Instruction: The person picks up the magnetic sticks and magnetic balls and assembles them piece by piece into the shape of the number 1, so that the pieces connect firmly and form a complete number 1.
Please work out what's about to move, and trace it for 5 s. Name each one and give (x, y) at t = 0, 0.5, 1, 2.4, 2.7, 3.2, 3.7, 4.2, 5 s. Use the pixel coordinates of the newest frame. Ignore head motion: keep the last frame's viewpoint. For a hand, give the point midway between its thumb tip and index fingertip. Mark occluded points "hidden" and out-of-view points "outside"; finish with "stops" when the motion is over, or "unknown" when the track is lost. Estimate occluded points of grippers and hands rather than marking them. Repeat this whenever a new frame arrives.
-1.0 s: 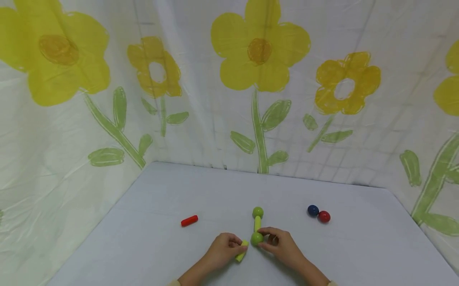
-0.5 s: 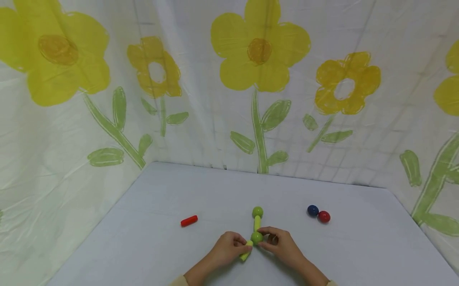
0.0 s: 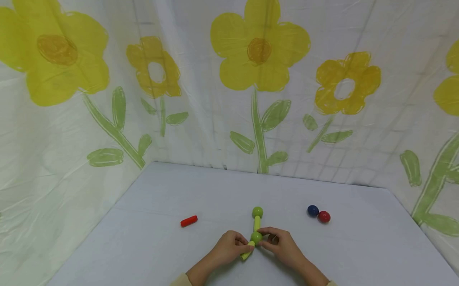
lime green magnetic stick: (248, 250) (248, 250) (251, 253) (257, 253) (257, 252) (257, 248) (258, 244) stops
left hand: (248, 249) (246, 251) (248, 253) (254, 255) (254, 254) (254, 249) (255, 245) stops
right hand: (254, 238) (254, 237) (255, 237) (255, 236) (255, 235) (263, 227) (292, 212) (319, 207) (324, 214)

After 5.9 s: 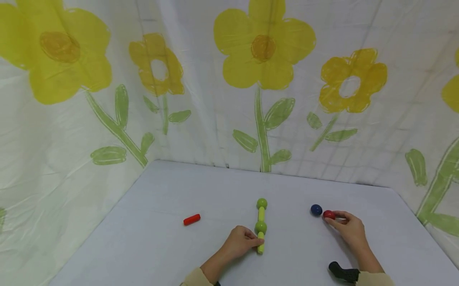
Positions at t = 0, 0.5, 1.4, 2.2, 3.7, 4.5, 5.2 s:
red magnetic ball: (328, 216) (329, 220) (299, 235) (276, 252) (259, 258) stops
left hand: (258, 244) (258, 244) (258, 244) (258, 243) (258, 243) (257, 243) (238, 223)
right hand: (328, 216) (327, 221) (297, 237) (273, 252) (258, 258) stops

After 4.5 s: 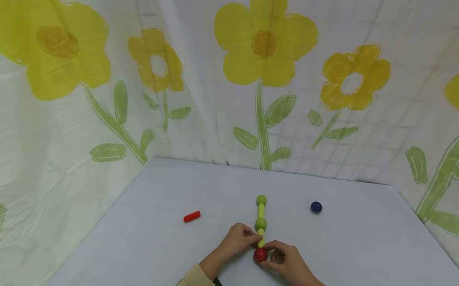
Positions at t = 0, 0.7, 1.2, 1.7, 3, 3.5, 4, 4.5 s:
red magnetic stick: (191, 216) (191, 216) (191, 216) (191, 216) (192, 216) (192, 215) (198, 212) (217, 219)
left hand: (257, 240) (238, 220) (212, 211) (191, 210) (191, 217) (191, 217) (196, 215) (216, 219)

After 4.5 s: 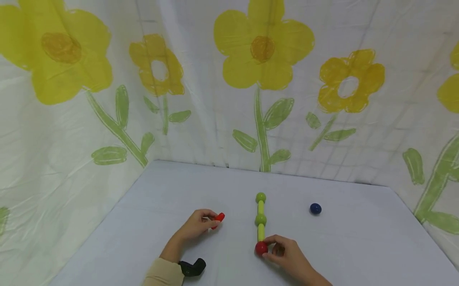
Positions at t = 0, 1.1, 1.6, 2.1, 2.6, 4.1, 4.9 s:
lime green magnetic stick: (261, 233) (260, 222) stops
red magnetic ball: (261, 249) (261, 236) stops
red magnetic stick: (217, 220) (245, 244) (249, 246) (249, 246) (249, 246) (259, 253) (259, 251)
left hand: (216, 221) (245, 246) (249, 247) (248, 245) (247, 248) (257, 253) (257, 253)
right hand: (260, 249) (259, 237) (258, 236) (258, 236) (258, 235) (258, 236) (261, 232)

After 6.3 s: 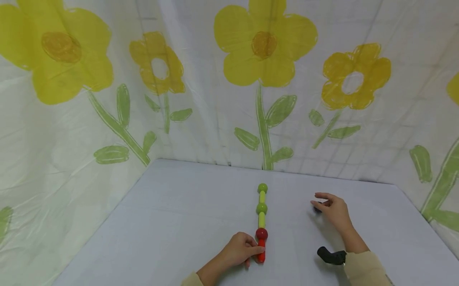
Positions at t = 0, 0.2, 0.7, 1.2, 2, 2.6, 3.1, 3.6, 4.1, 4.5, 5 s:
blue magnetic ball: (318, 208) (318, 208) (319, 208) (319, 207) (320, 209) (317, 217) (306, 227) (294, 241) (281, 255) (269, 267) (264, 268)
right hand: (311, 199) (315, 197) (318, 202) (318, 206) (319, 208) (316, 217) (306, 227) (294, 240) (279, 252) (267, 264) (262, 265)

